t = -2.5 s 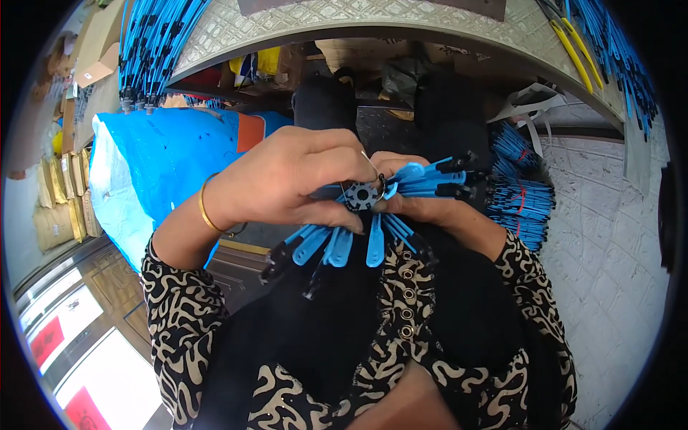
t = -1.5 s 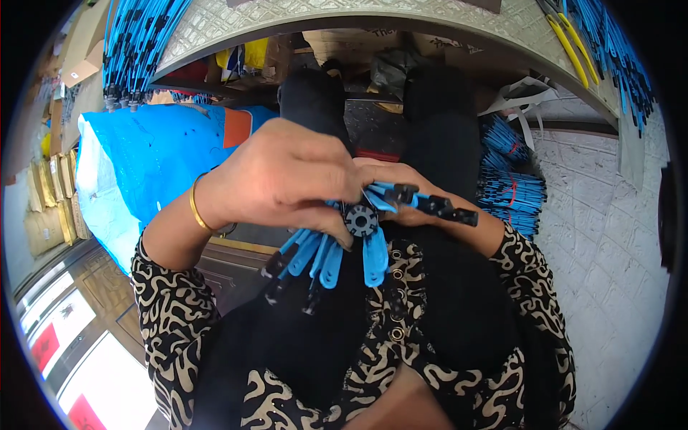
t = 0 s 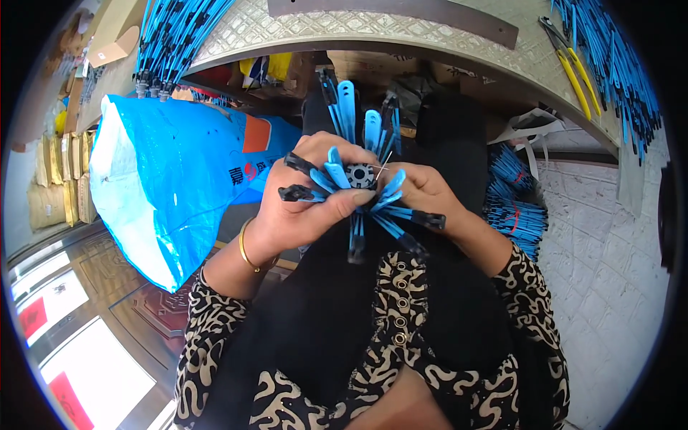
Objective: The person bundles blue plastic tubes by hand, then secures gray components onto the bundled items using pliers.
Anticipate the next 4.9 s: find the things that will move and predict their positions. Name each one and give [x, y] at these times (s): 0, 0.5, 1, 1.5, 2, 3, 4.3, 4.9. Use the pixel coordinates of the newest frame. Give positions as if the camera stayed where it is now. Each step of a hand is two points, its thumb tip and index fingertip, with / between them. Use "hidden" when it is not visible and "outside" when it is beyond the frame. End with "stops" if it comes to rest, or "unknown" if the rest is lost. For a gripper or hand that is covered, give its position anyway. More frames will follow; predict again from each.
blue rib assembly with gray hub: [361, 177] [357, 179] [349, 184] [375, 167] [378, 121] [324, 139] [331, 137] [332, 140]
yellow-handled pliers: [571, 64] [571, 64] [571, 64] [571, 64] [558, 51] [428, 131] [415, 136] [412, 160]
left hand: [361, 198]/[359, 158] [372, 199]/[374, 176] [363, 191]/[357, 176] [382, 175]/[377, 159] [377, 144]/[374, 133] [342, 163]/[358, 127] [359, 174]/[370, 124] [363, 186]/[369, 135]
right hand: [388, 187]/[374, 188] [375, 195]/[378, 190] [386, 192]/[387, 176] [397, 164]/[400, 177] [567, 79]/[576, 78] [476, 156]/[449, 114] [461, 147]/[451, 125] [451, 225]/[414, 200]

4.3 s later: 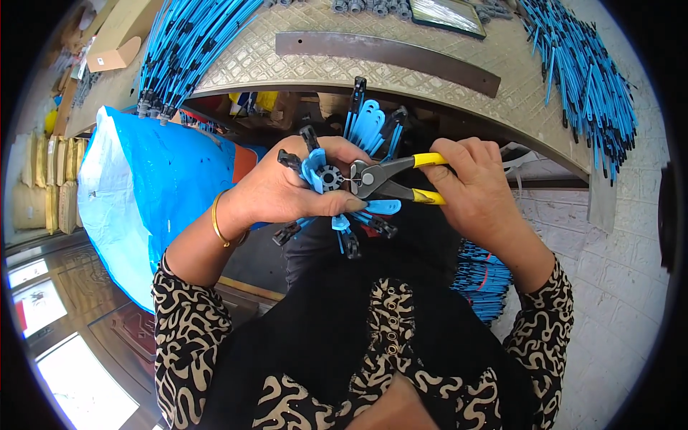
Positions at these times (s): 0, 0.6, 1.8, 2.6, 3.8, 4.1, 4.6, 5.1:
blue rib assembly with gray hub: [332, 180] [333, 183] [349, 183] [352, 184] [362, 179] [356, 183] [394, 183] [367, 152]
yellow-handled pliers: [403, 178] [400, 199] [410, 224] [415, 217] [432, 204] [427, 211] [452, 205] [542, 115]
left hand: [356, 214]/[366, 169] [360, 225]/[365, 178] [366, 224]/[377, 185] [369, 222]/[379, 185] [377, 203]/[379, 177] [370, 210]/[376, 182] [387, 204]/[387, 176] [392, 158]/[385, 117]
right hand: [444, 188]/[436, 168] [435, 257]/[400, 235] [433, 260]/[402, 232] [437, 229]/[425, 240] [431, 231]/[443, 220] [434, 238]/[446, 224] [452, 221]/[467, 207] [540, 131]/[550, 108]

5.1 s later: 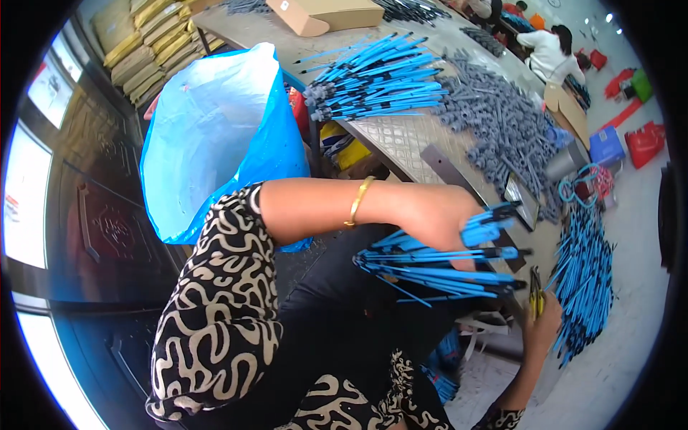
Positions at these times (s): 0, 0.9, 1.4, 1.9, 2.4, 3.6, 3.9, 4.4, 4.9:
blue rib assembly with gray hub: [451, 261] [382, 92] hidden hidden hidden hidden hidden hidden hidden
bunch of blue ribs with black tips: hidden hidden hidden hidden hidden [539, 291] [522, 277] [532, 268] [518, 272]
left hand: [466, 273]/[471, 249] [332, 99]/[321, 83] [352, 111]/[339, 88] [358, 109]/[345, 107] [470, 168]/[474, 165] [559, 216]/[562, 216] [544, 227]/[542, 228] [543, 218]/[552, 240] [520, 246]/[541, 245]
right hand: [529, 306]/[544, 293] [423, 98]/[418, 104] [406, 134]/[402, 138] [509, 198]/[514, 187] [584, 300]/[588, 302] [531, 315]/[515, 314] [501, 316]/[498, 311] [524, 319]/[521, 312] [581, 295]/[582, 298]

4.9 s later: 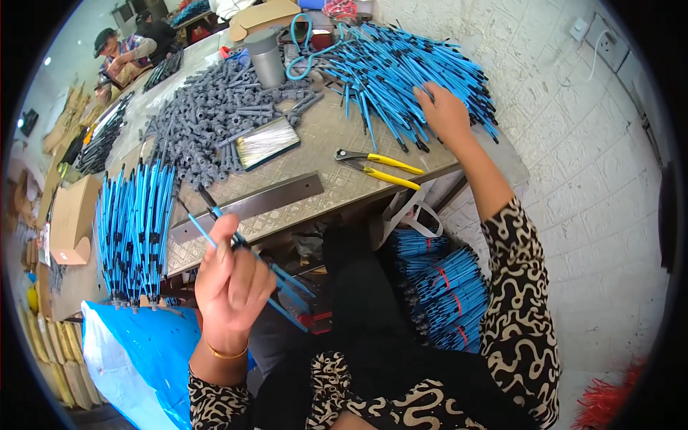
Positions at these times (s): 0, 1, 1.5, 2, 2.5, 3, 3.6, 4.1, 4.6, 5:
bunch of blue ribs with black tips: [247, 258] [204, 213] [219, 257] [228, 291] [251, 221] [249, 267] [241, 251] [217, 251] [230, 256] [242, 276]
left hand: [214, 251]/[231, 212] [193, 182]/[188, 171] [187, 224]/[209, 223] [182, 276]/[200, 257] [251, 198]/[242, 180] [222, 254]/[232, 231] [226, 225]/[238, 191] [205, 227]/[199, 222] [216, 250]/[202, 233] [225, 270]/[232, 245]
right hand: [418, 94]/[426, 92] [336, 217]/[353, 212] [361, 240]/[354, 210] [407, 124]/[411, 116] [356, 251]/[350, 270] [380, 148]/[385, 147] [374, 173]/[371, 167] [336, 276]/[344, 265] [376, 161]/[368, 152] [387, 112]/[386, 105]

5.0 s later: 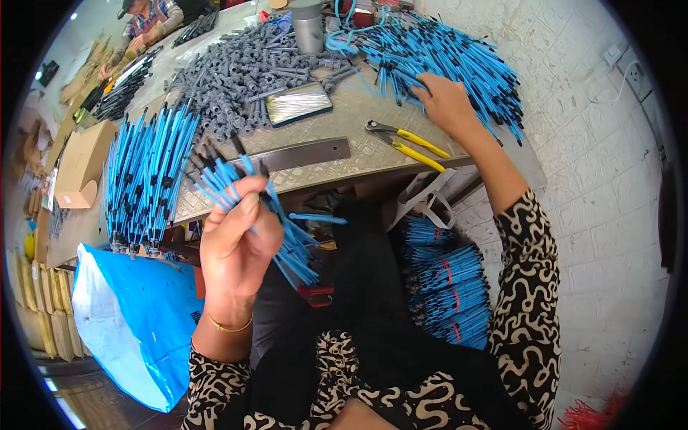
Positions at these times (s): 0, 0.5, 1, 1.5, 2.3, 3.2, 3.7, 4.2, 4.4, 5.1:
bunch of blue ribs with black tips: [261, 218] [256, 199] [251, 197] [252, 204] [255, 192] [250, 192] [272, 197] [239, 220] [239, 211] [239, 206]
left hand: [244, 210]/[257, 185] [237, 176]/[244, 155] [219, 167]/[215, 158] [191, 196]/[198, 169] [262, 177]/[273, 156] [225, 168]/[218, 158] [234, 187]/[240, 162] [241, 229]/[248, 216] [242, 197]/[248, 186] [227, 184]/[223, 179]
right hand: [420, 93]/[420, 87] [357, 182]/[351, 200] [372, 224]/[347, 217] [444, 117]/[451, 110] [492, 98]/[499, 104] [372, 229]/[371, 236] [412, 96]/[409, 86] [412, 72]/[415, 68] [389, 86]/[393, 84] [343, 234]/[335, 214]

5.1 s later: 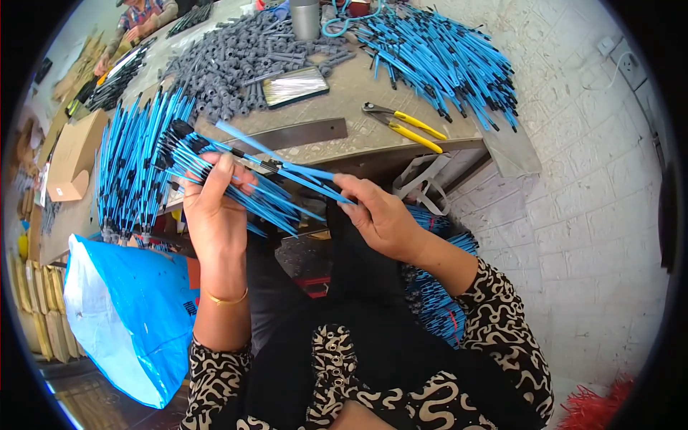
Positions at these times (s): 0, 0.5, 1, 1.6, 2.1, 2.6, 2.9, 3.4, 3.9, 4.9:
bunch of blue ribs with black tips: [237, 181] [266, 196] [239, 184] [225, 186] [223, 183] [218, 203] [202, 260] [183, 296] [194, 317] [233, 147]
left hand: [224, 157]/[221, 152] [263, 207]/[275, 193] [249, 178]/[256, 160] [210, 158]/[212, 146] [207, 169]/[202, 152] [195, 210]/[201, 189] [201, 268]/[213, 251] [199, 278]/[209, 264] [199, 283]/[208, 266] [244, 156]/[251, 142]
right hand: [343, 211]/[335, 191] [406, 73]/[412, 69] [411, 73]/[413, 72] [315, 219]/[326, 213] [312, 233]/[313, 213] [300, 247]/[296, 230] [303, 242]/[286, 208] [293, 277]/[250, 226] [284, 300]/[250, 247] [275, 67]/[271, 82]

